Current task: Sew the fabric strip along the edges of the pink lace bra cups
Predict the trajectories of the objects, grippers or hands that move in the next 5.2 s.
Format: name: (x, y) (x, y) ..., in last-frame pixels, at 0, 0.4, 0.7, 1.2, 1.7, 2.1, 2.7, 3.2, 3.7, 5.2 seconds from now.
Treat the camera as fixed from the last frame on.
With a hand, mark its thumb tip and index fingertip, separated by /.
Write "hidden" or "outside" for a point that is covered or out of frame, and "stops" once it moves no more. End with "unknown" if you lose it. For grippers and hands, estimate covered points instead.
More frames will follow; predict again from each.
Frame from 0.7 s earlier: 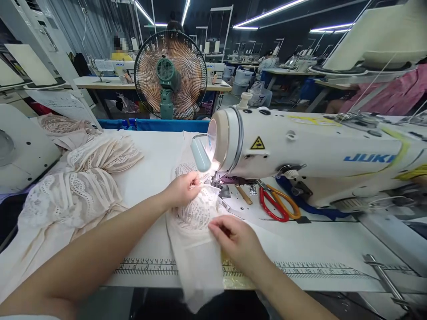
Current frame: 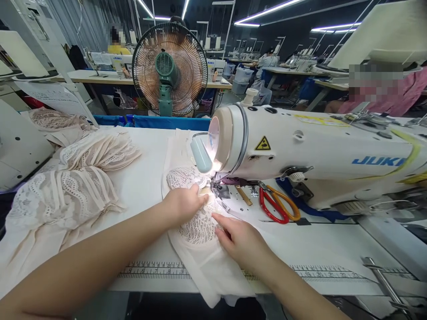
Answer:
pale pink lace bra: (193, 203) (194, 203) (195, 202) (193, 195) (194, 191) (193, 183) (195, 182) (197, 183) (201, 183) (201, 184)
left hand: (203, 204)/(201, 199) (200, 204)/(205, 197) (200, 202)/(207, 194) (198, 193)/(205, 189) (194, 236)/(197, 191) (194, 216)/(196, 179) (190, 195)/(195, 171) (189, 189)/(189, 168) (201, 188)/(197, 179) (211, 209)/(212, 211)
right hand: (220, 228)/(211, 215) (224, 222)/(214, 211) (225, 219)/(215, 209) (227, 217)/(219, 209) (233, 235)/(218, 225) (230, 223)/(216, 208) (229, 222)/(214, 199) (237, 233)/(219, 214) (246, 246)/(226, 233) (231, 223)/(217, 205)

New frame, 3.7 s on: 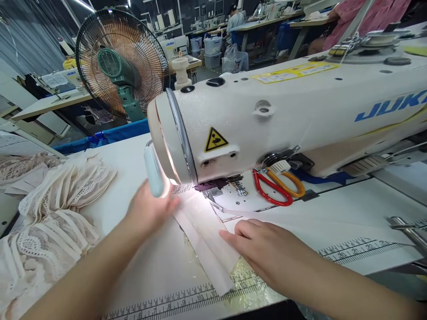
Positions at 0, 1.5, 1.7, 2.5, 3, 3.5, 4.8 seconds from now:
pale pink lace bra: (183, 192) (185, 191) (186, 191) (153, 149) (159, 156) (165, 162) hidden
pale pink lace bra: (57, 215) (57, 215) (57, 215) (57, 215) (57, 215) (68, 227) (212, 271)
left hand: (183, 200)/(179, 188) (199, 222)/(204, 220) (196, 217)/(203, 215) (191, 207)/(194, 201) unknown
right hand: (250, 252)/(226, 242) (228, 227)/(209, 209) (231, 229)/(207, 206) (225, 238)/(212, 221) (224, 236)/(214, 225) (221, 239)/(213, 225) outside

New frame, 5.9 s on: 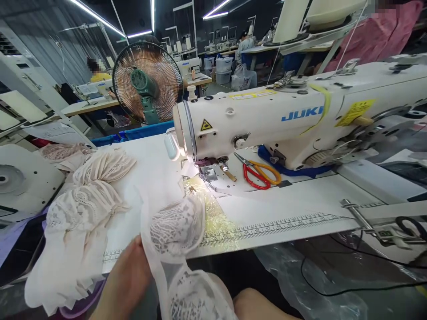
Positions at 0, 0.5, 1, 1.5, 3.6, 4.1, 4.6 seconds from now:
pale pink lace bra: (179, 253) (191, 256) (200, 252) (216, 290) (228, 268) (224, 257) (206, 245)
left hand: (141, 237)/(157, 226) (171, 224)/(176, 219) (194, 233)/(198, 231) (212, 245)/(211, 239) (202, 197)/(201, 182) (203, 200)/(202, 187) (208, 205)/(205, 206)
right hand: outside (208, 230)/(215, 238) (207, 226)/(217, 239) (227, 235)/(229, 249) unknown

